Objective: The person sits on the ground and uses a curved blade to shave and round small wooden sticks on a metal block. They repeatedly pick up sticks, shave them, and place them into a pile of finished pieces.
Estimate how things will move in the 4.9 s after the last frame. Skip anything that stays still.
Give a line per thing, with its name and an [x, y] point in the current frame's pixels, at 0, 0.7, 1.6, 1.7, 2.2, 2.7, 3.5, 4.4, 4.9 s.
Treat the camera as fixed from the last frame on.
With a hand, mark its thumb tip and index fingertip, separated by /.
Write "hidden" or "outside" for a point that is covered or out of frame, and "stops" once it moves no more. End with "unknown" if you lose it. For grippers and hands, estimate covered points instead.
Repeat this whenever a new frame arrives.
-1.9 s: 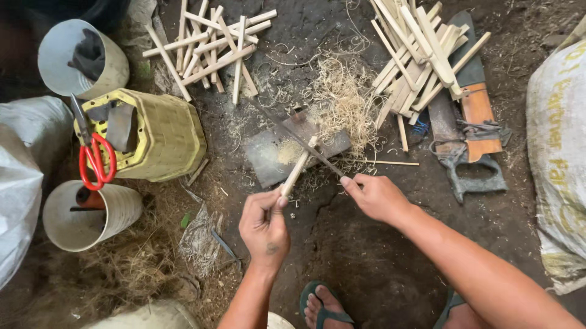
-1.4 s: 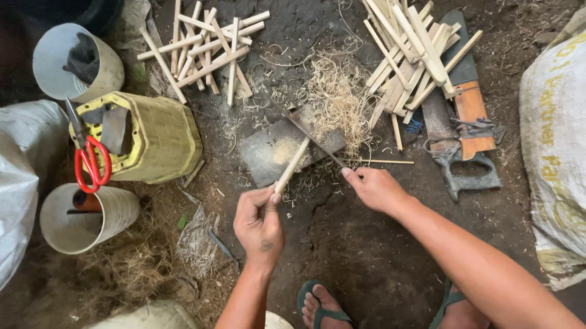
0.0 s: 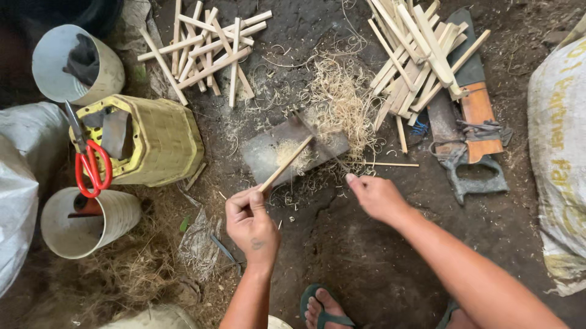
curved machete with wooden handle: [333, 157] [329, 176] [290, 178] [326, 174] [322, 164] [313, 186] [324, 160] [312, 181] [304, 193]
small pale wooden stick: [286, 164] [285, 171] [289, 168] [289, 170] [286, 171] [294, 172] [295, 175] stops
left hand: [255, 193]/[257, 196] [261, 196]/[263, 183] [267, 199]/[263, 190] [265, 200]/[263, 191] [265, 199]/[262, 189] [274, 203]/[272, 192] [282, 206]/[279, 196] [274, 213]/[282, 205] [274, 215]/[283, 206]
right hand: [342, 177]/[350, 194] [348, 200]/[359, 216] [330, 207]/[336, 215] [333, 200]/[337, 208] [336, 189]/[346, 201] [334, 210]/[342, 222] [339, 180]/[349, 198] [332, 214]/[344, 228] [337, 205]/[344, 219]

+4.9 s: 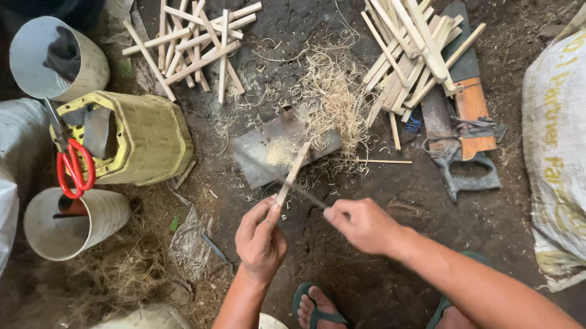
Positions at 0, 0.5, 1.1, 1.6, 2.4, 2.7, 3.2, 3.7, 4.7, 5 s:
curved machete with wooden handle: [300, 190] [328, 169] [316, 172] [321, 164] [304, 182] [313, 176] [307, 178] [285, 193] [319, 167] [312, 171]
small pale wooden stick: [292, 175] [293, 175] [292, 172] [287, 177] [288, 170] [285, 168] [285, 168] [287, 167] [285, 169] [280, 170]
left hand: [269, 213]/[277, 205] [267, 213]/[272, 206] [275, 203]/[272, 200] [268, 205]/[267, 201] [267, 201]/[261, 205] [267, 199]/[258, 192] [270, 197]/[264, 192] [270, 198]/[264, 194] [267, 196]/[260, 192] [268, 195]/[259, 191]
right hand: [334, 203]/[342, 216] [337, 190]/[345, 202] [331, 192]/[340, 209] [337, 182]/[347, 194] [331, 202]/[342, 212] [337, 201]/[344, 210] [335, 206]/[350, 213] [332, 217]/[342, 221] [340, 192]/[355, 202] [337, 195]/[353, 205]

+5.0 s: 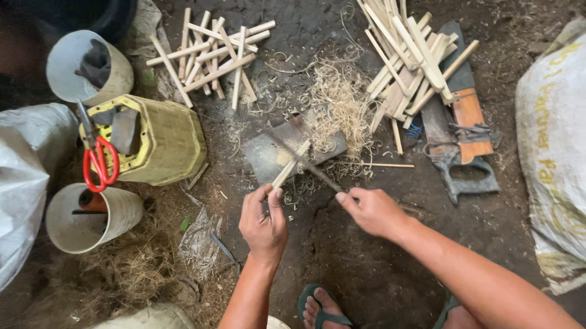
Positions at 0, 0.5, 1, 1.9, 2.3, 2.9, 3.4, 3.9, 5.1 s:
curved machete with wooden handle: [318, 172] [330, 161] [319, 171] [325, 154] [312, 167] stops
small pale wooden stick: [289, 167] [291, 169] [291, 168] [317, 165] [297, 224] [260, 209] [260, 205] [268, 182] [191, 58]
left hand: [277, 190]/[269, 186] [275, 191]/[268, 187] [277, 192]/[270, 187] [314, 214]/[315, 198] [267, 178]/[279, 173] [213, 180]/[232, 168] [217, 178]/[232, 166] [283, 187]/[287, 176] [220, 110]/[227, 109]
right hand: [341, 196]/[356, 208] [345, 190]/[359, 200] [343, 189]/[355, 199] [337, 162]/[329, 163] [292, 208]/[292, 216] [300, 227]/[295, 229] [300, 235]/[302, 225] [313, 214]/[314, 213] [340, 214]/[338, 212]

